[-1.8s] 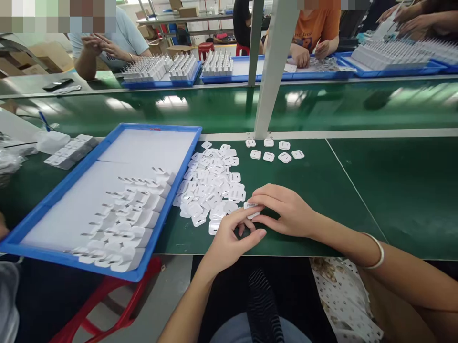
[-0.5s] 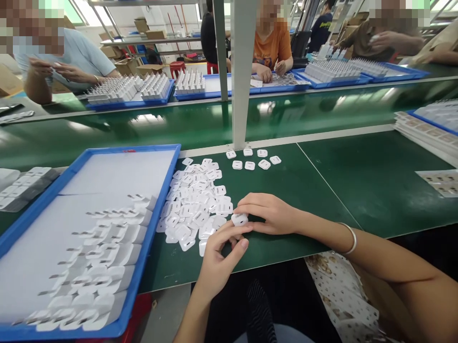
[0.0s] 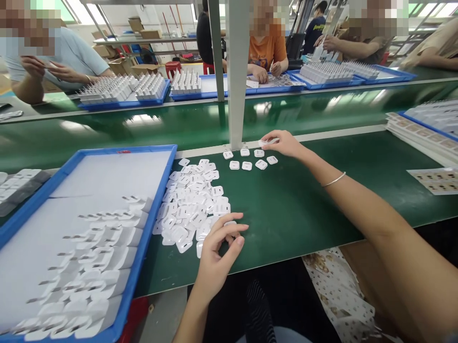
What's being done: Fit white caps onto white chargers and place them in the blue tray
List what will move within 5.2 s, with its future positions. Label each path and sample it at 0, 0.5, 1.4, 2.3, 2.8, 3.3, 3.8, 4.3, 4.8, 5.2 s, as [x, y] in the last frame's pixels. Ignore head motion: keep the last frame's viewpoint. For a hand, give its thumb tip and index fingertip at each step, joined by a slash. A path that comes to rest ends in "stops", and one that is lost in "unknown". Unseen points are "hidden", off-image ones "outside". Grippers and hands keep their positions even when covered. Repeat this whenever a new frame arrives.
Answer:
white square cap: [264, 143] [260, 152] [260, 150] [247, 240] [252, 251] [235, 238] [236, 237] [238, 233] stops
white square cap: [259, 152] [259, 152] [259, 154] [239, 248] [247, 256] [224, 246] [224, 240] [226, 237] stops
left hand: [241, 237]/[248, 230] [242, 236]/[249, 231] [243, 236]/[249, 230] [243, 249]/[249, 227] [256, 269]/[258, 244] [234, 239]/[241, 221] [233, 233]/[242, 223] [238, 237]/[242, 224] [243, 244]/[241, 230] [243, 240]/[241, 229]
right hand: [262, 149]/[261, 144] [260, 157]/[258, 151] [260, 160]/[259, 152] [245, 259]/[246, 248] [250, 267]/[250, 259] [241, 239]/[228, 232] [239, 238]/[231, 235] [239, 240]/[227, 231] stops

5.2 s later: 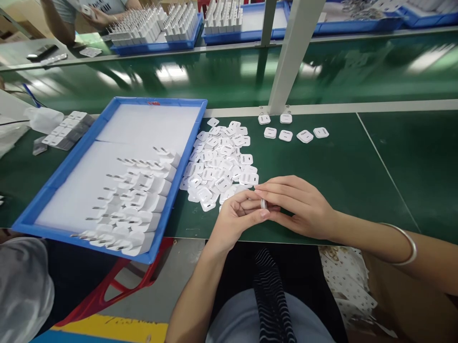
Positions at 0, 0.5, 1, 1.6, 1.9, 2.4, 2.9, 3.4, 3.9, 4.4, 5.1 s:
white square cap: [264, 204] [266, 207] [266, 206] [266, 212] [266, 212] [266, 210] [265, 209] [272, 200] [267, 199] [272, 214] [267, 215]
white square cap: [263, 204] [265, 207] [265, 207] [264, 212] [264, 212] [264, 210] [262, 209] [260, 203] [260, 200] [265, 211] [263, 215]
left hand: [270, 212]/[269, 201] [270, 217]/[269, 203] [268, 209]/[263, 203] [268, 216]/[269, 202] [270, 222]/[271, 202] [273, 225]/[268, 198] [266, 217]/[267, 200] [264, 215]/[262, 191] [264, 210]/[262, 188] [265, 208]/[277, 213] [260, 202]/[275, 227]
right hand: [265, 213]/[252, 198] [267, 214]/[259, 202] [265, 215]/[260, 201] [267, 218]/[260, 207] [268, 217]/[262, 208] [269, 209]/[265, 193] [268, 216]/[261, 204] [268, 215]/[268, 196] [265, 213]/[266, 197] [283, 216]/[272, 217] [274, 221]/[261, 208]

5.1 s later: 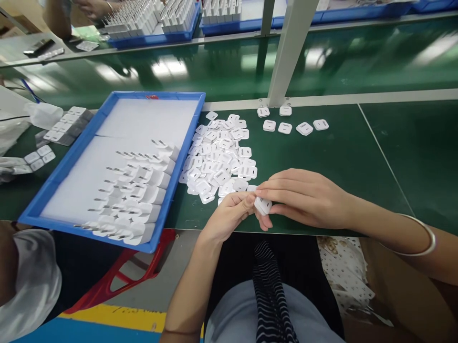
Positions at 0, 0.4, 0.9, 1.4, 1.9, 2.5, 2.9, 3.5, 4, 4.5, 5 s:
white square cap: [263, 206] [266, 203] [273, 214] [273, 208] [269, 208] [281, 183] [275, 177] [265, 186] [263, 186] [263, 195] [263, 203]
white square cap: [260, 206] [264, 205] [268, 212] [266, 207] [263, 208] [265, 202] [260, 187] [257, 188] [259, 187] [258, 193] [259, 202]
left hand: [257, 192]/[271, 217] [262, 194]/[273, 210] [277, 217]/[269, 191] [271, 219]/[271, 201] [266, 214]/[267, 209] [266, 210]/[274, 201] [266, 199]/[261, 177] [264, 199]/[254, 175] [266, 203]/[257, 172] [256, 197]/[255, 173] [260, 206]/[263, 189]
right hand: [270, 211]/[257, 199] [269, 207]/[254, 202] [278, 215]/[258, 210] [276, 212]/[267, 204] [277, 214]/[264, 202] [282, 198]/[271, 184] [272, 193]/[270, 180] [262, 199]/[259, 187] [259, 197]/[255, 183] [263, 200]/[258, 189] [266, 204]/[257, 196]

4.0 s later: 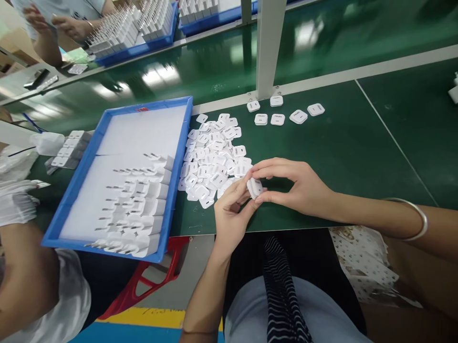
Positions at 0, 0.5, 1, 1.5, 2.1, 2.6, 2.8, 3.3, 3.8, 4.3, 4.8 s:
white square cap: [256, 188] [257, 196] [258, 204] [261, 204] [263, 205] [314, 68] [299, 93] [296, 95] stops
white square cap: [253, 189] [252, 195] [255, 203] [256, 201] [257, 203] [314, 72] [299, 96] [295, 98] stops
white charger: [454, 93] [454, 93] [454, 93] [454, 93] [454, 93] [454, 93] [454, 93] [454, 93] [454, 93] outside [239, 193]
left hand: [264, 203]/[250, 173] [251, 198]/[249, 174] [255, 207]/[259, 188] [257, 207]/[264, 192] [262, 211]/[269, 195] [256, 206]/[264, 182] [257, 206]/[264, 181] [260, 207]/[265, 182] [257, 203]/[264, 181] [248, 200]/[254, 181] [246, 200]/[241, 180]
right hand: [256, 197]/[249, 184] [259, 201]/[252, 191] [262, 205]/[251, 198] [262, 209]/[253, 197] [265, 210]/[253, 202] [296, 95]/[304, 79] [290, 104]/[298, 92] [290, 106]/[294, 96] [316, 70]/[324, 60] [432, 90]/[448, 88] [264, 180]/[261, 165]

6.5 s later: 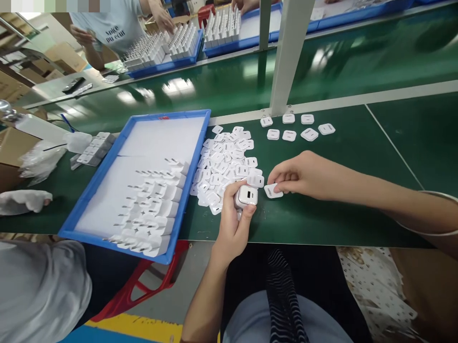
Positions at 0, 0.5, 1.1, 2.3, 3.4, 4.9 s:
white charger: [246, 196] [243, 205] [244, 206] [245, 207] [237, 216] hidden
white square cap: [273, 191] [257, 203] [259, 203] [253, 204] [241, 217] hidden
left hand: [252, 205]/[247, 182] [260, 212]/[250, 192] [264, 214]/[253, 193] [263, 216]/[249, 197] [257, 224]/[245, 204] [173, 151]/[171, 166]
right hand: [275, 190]/[271, 191] [258, 201]/[255, 197] [257, 205]/[260, 197] [252, 198]/[258, 186] [255, 189]/[253, 194] [268, 169]/[269, 178]

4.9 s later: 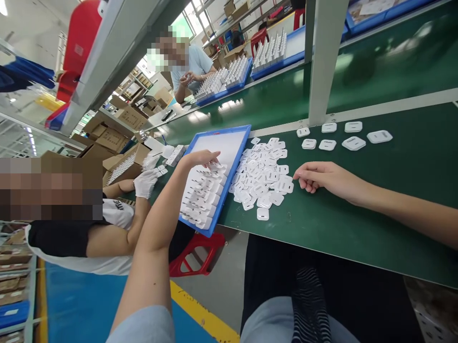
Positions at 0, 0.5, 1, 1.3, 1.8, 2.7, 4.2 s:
white charger: hidden hidden outside [279, 227] [241, 210] [244, 204] [253, 201]
white square cap: hidden hidden hidden hidden [290, 183] [259, 203] [265, 203]
right hand: [295, 172]/[298, 181] [383, 100]/[391, 85] outside [287, 229]/[289, 207] [294, 190]/[293, 182] [261, 206]/[258, 197] [262, 207]/[278, 199]

